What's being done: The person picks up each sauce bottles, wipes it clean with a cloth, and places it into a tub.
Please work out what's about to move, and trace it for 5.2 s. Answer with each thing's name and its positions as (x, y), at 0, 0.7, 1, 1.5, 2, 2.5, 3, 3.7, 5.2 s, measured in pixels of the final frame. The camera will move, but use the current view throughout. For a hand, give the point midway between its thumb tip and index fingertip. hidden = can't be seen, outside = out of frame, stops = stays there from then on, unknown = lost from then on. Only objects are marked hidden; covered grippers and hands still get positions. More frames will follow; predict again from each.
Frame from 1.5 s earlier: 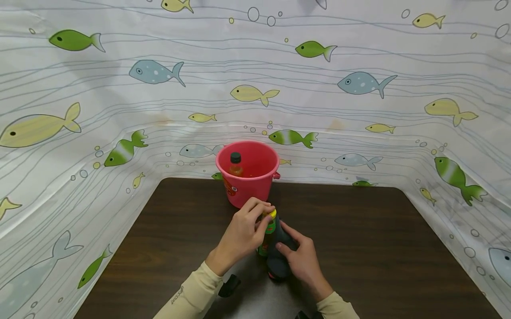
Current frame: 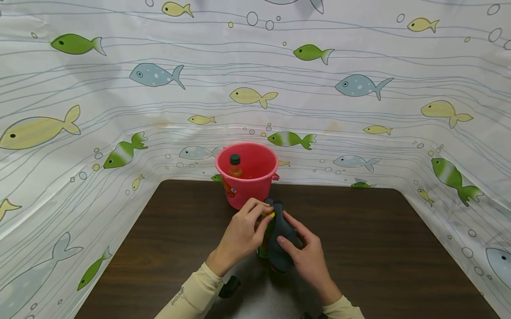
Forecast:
dark gray and pink cloth: (280, 235) (278, 236) (278, 240) (279, 248) (278, 250) (278, 249) (284, 240) (285, 229) (276, 246)
right hand: (275, 226) (267, 228) (268, 231) (268, 240) (267, 245) (271, 242) (277, 225) (276, 222) (267, 236)

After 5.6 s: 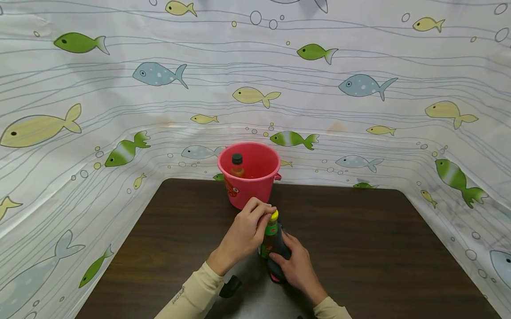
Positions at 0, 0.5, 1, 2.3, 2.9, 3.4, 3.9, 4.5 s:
dark gray and pink cloth: (279, 249) (281, 249) (283, 245) (289, 225) (289, 230) (285, 230) (282, 238) (282, 247)
right hand: (268, 243) (268, 242) (272, 233) (285, 215) (281, 219) (272, 219) (269, 226) (270, 239)

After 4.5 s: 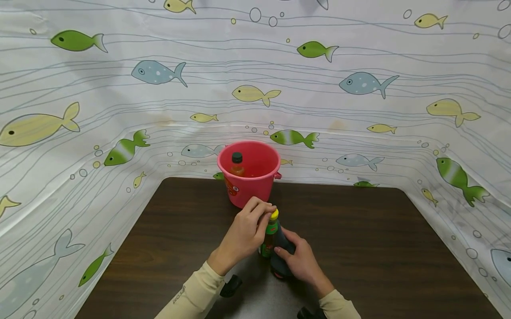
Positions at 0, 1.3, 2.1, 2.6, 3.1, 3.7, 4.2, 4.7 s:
dark gray and pink cloth: (282, 246) (287, 242) (296, 231) (333, 233) (380, 239) (390, 246) (373, 255) (370, 261)
right hand: (270, 238) (278, 223) (292, 217) (334, 218) (385, 223) (391, 236) (370, 249) (352, 255)

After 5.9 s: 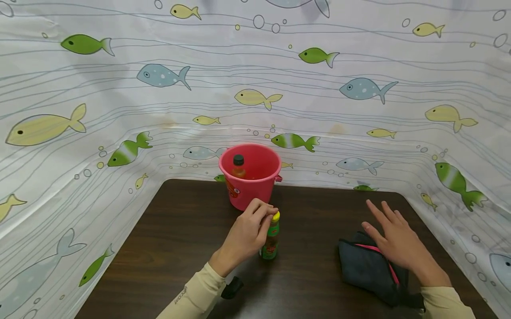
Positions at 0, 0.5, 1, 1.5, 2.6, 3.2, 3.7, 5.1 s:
green-labeled sauce bottle with yellow cap: (271, 237) (271, 236) (269, 237) (268, 238) (268, 238) (268, 237) (268, 238) (249, 217)
left hand: (270, 218) (270, 218) (266, 220) (265, 221) (266, 222) (266, 221) (266, 221) (247, 197)
right hand: (360, 213) (357, 199) (349, 192) (326, 174) (276, 159) (265, 172) stops

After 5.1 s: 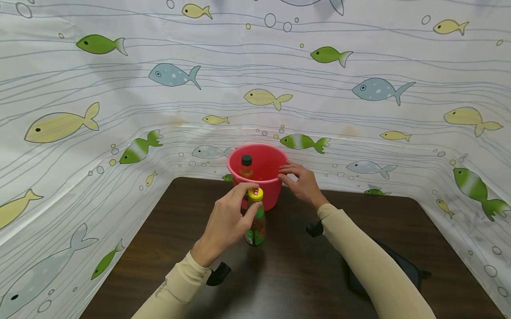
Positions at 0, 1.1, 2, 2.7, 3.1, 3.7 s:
green-labeled sauce bottle with yellow cap: (255, 219) (243, 164) (250, 145) (256, 151) (258, 158) (260, 170)
left hand: (254, 198) (240, 129) (247, 113) (257, 124) (258, 134) (257, 156)

